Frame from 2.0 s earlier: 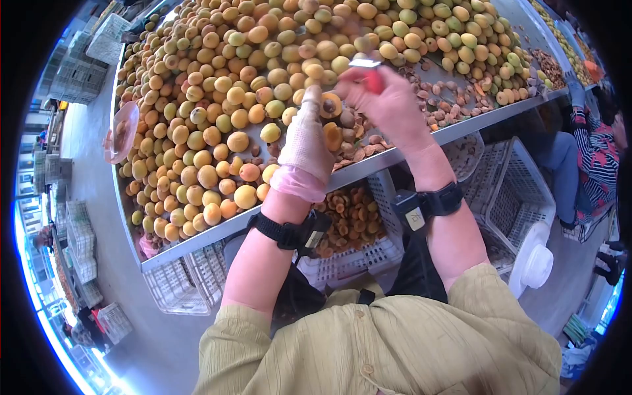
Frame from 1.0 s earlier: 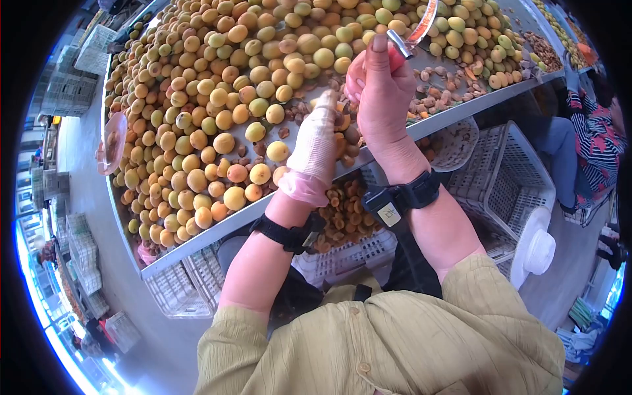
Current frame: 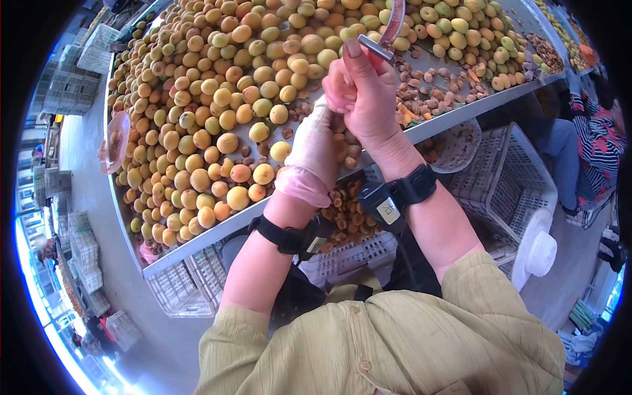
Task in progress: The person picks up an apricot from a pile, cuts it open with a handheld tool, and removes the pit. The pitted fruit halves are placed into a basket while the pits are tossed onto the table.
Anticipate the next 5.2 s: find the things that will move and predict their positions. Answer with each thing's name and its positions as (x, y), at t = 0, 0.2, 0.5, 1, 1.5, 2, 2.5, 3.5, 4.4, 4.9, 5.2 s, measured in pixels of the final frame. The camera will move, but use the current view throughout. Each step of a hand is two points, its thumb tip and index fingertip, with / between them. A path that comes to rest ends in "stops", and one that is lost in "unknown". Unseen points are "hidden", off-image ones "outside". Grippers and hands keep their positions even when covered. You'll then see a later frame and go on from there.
red-handled curved knife: (379, 49) (402, 41) (317, 93) (366, 60) (368, 60) (371, 60) (355, 65) (336, 98) (324, 106) (309, 114) (326, 101)
halved orange apricot: (342, 140) (336, 135) (298, 107) (310, 136) hidden hidden hidden hidden hidden hidden hidden
yellow-green apricot: (280, 151) (280, 151) (280, 151) (280, 151) (280, 151) (263, 175) (294, 100) (267, 93) (268, 97) (264, 88) (275, 87)
left hand: (328, 97)/(345, 112) (320, 95)/(341, 107) (284, 88)/(303, 86) (314, 104)/(340, 115) (263, 140)/(253, 122) (264, 177)/(261, 157) (296, 100)/(298, 87) (276, 99)/(267, 76) (275, 104)/(271, 80) (249, 90)/(274, 77) (273, 88)/(278, 72)
right hand: (357, 42)/(354, 81) (384, 30)/(373, 62) (298, 109)/(303, 102) (346, 74)/(354, 74) (352, 71)/(359, 70) (355, 71)/(359, 70) (353, 73)/(351, 83) (330, 110)/(339, 113) (310, 123)/(329, 124) (301, 128)/(308, 135) (313, 117)/(323, 129)

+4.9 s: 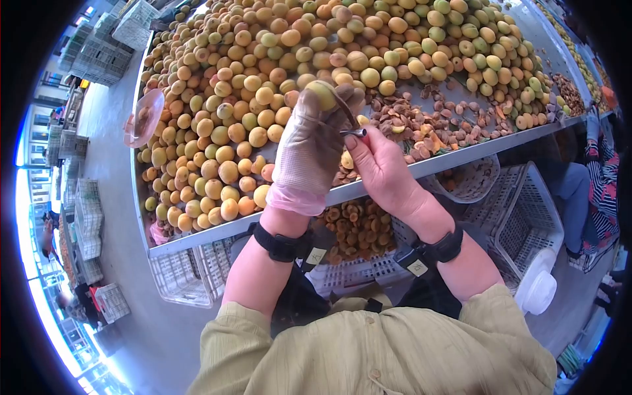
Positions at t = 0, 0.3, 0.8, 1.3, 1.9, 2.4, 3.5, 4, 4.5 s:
red-handled curved knife: (355, 128) (372, 119) (361, 120) (355, 134) (402, 85) (363, 94) hidden (397, 84) (485, 89)
yellow-green apricot: (320, 96) (329, 96) (337, 95) (323, 89) (372, 105) (338, 107) (364, 118) (354, 117) (377, 133)
left hand: (308, 95)/(330, 87) (331, 98)/(333, 84) (325, 96)/(342, 93) (308, 92)/(337, 89) (378, 108)/(371, 97) (320, 84)/(342, 99) (352, 93)/(355, 115) (332, 82)/(372, 101) (369, 102)/(396, 119)
right hand: (348, 140)/(350, 148) (360, 132)/(364, 145) (352, 135)/(355, 137) (343, 147)/(355, 146) (388, 93)/(386, 107) (344, 107)/(358, 110) (375, 94)/(354, 120) (366, 115)/(368, 97) (469, 76)/(459, 100)

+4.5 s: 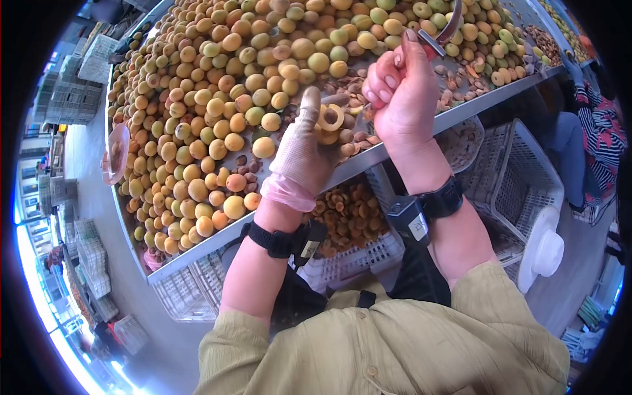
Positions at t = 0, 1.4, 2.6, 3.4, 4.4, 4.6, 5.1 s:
red-handled curved knife: (434, 43) (402, 71) (333, 94) (388, 58) (479, 42) (472, 38) (457, 40)
small orange apricot: hidden (281, 184) (281, 184) (281, 184) hidden hidden (244, 191)
left hand: (307, 91)/(345, 101) (344, 99)/(351, 110) (280, 83)/(332, 107) (291, 154)/(292, 142) (289, 182)/(276, 173) (292, 170)/(281, 157) (250, 212)/(238, 207)
right hand: (412, 33)/(405, 64) (394, 57)/(380, 82) (324, 114)/(327, 105) (370, 70)/(378, 75) (462, 50)/(458, 56) (455, 48)/(451, 52) (443, 55)/(436, 55)

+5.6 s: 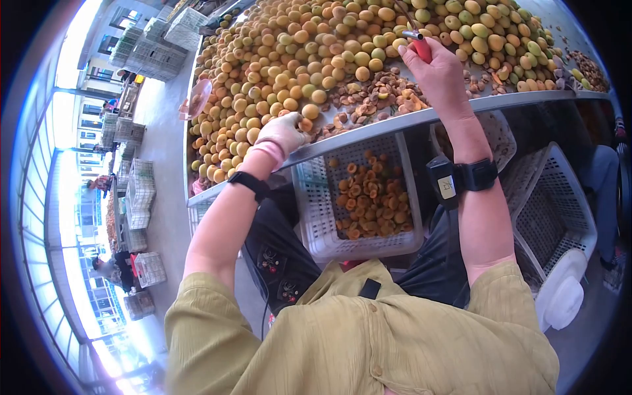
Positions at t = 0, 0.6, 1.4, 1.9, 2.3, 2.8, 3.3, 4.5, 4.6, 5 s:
red-handled curved knife: (415, 37) (362, 68) (342, 56) (355, 64) (358, 74) (354, 78) (345, 81) (343, 79) (341, 80) (336, 87)
small orange apricot: (305, 124) (324, 80) (319, 65) (311, 63) (313, 62) (308, 64) (311, 62) (322, 65) stops
left hand: (308, 137)/(300, 122) (329, 83)/(328, 71) (309, 64)/(327, 59) (316, 66)/(316, 57) (314, 63)/(319, 55) (310, 66)/(314, 55) (305, 61)/(323, 56) (325, 69)/(328, 64) (320, 66)/(329, 63) (310, 68)/(330, 66)
right hand: (402, 47)/(408, 49) (353, 78)/(365, 84) (327, 77)/(326, 59) (343, 69)/(362, 83) (345, 82)/(370, 89) (339, 85)/(362, 94) (332, 90)/(347, 98) (334, 89)/(344, 93) (331, 90)/(341, 93) (329, 99)/(338, 99)

